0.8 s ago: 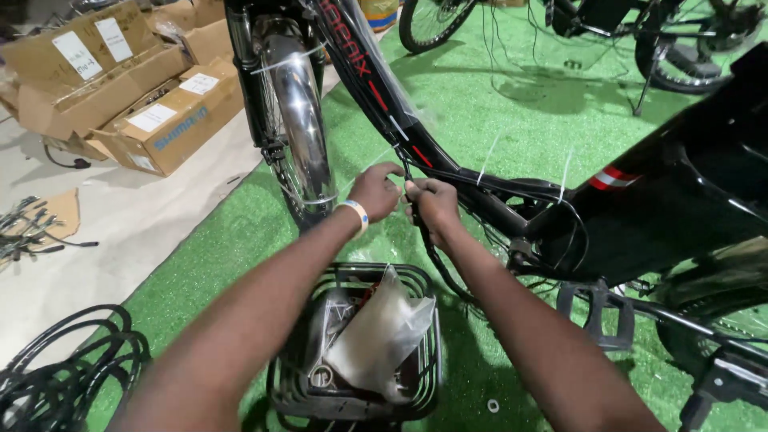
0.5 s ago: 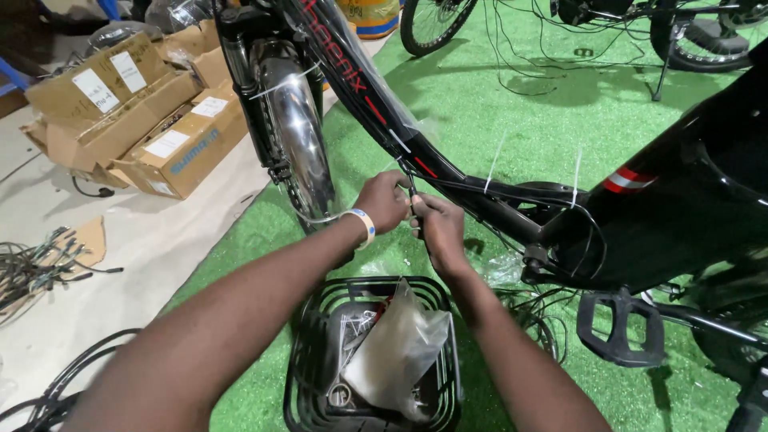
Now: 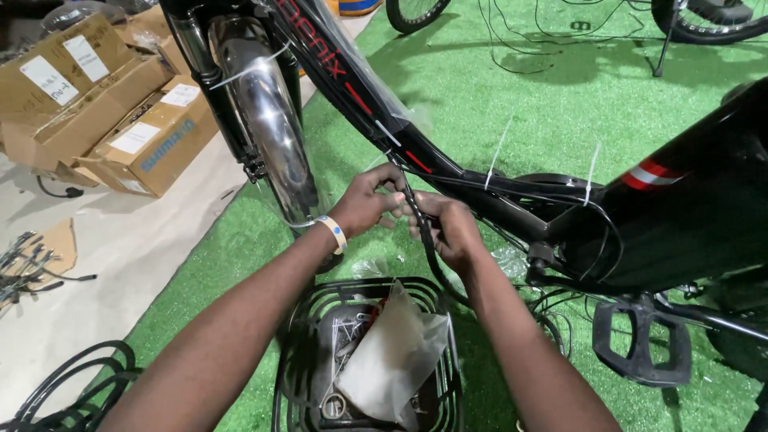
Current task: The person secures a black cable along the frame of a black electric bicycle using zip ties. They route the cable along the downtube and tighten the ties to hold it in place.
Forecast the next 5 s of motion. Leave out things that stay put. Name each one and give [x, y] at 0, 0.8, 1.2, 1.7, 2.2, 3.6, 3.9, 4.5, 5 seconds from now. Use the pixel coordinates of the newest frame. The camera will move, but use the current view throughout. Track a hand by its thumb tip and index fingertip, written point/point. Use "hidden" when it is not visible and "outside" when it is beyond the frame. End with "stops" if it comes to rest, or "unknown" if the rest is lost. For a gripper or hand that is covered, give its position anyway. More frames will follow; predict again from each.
black cable with spiral wrap: [425, 233] [424, 242] [420, 248] [420, 254] [425, 260] [424, 280] stops
left hand: [402, 195]/[405, 186] [403, 209]/[411, 201] [404, 224]/[401, 217] [402, 247]/[410, 235] [412, 264]/[419, 237] [418, 285]/[413, 282] [411, 279]/[412, 268] [412, 305]/[417, 293] [425, 295]/[420, 289]
right hand: [419, 199]/[407, 194] [411, 199]/[404, 200] [411, 219]/[403, 208] [416, 230]/[408, 214] [426, 244]/[416, 226] [430, 283]/[417, 263] [433, 285]/[421, 269] [427, 284]/[416, 274] [427, 290]/[416, 276]

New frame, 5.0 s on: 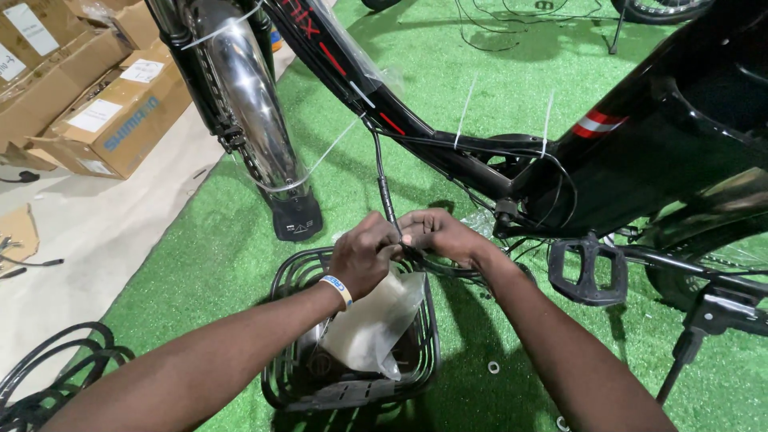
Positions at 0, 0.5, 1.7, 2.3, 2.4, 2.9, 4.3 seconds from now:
black cable with spiral wrap: [397, 229] [400, 228] [394, 237] [394, 236] [393, 237] [402, 239] [403, 252]
left hand: [400, 248]/[395, 241] [409, 266]/[409, 242] [393, 248]/[388, 247] [400, 261]/[398, 248] [403, 266]/[398, 253] [402, 268]/[407, 255] [407, 287]/[408, 275]
right hand: [402, 242]/[391, 230] [409, 231]/[398, 222] [408, 258]/[401, 252] [406, 249]/[400, 244] [406, 252]/[397, 247] [408, 254]/[413, 256] [410, 261]/[403, 257]

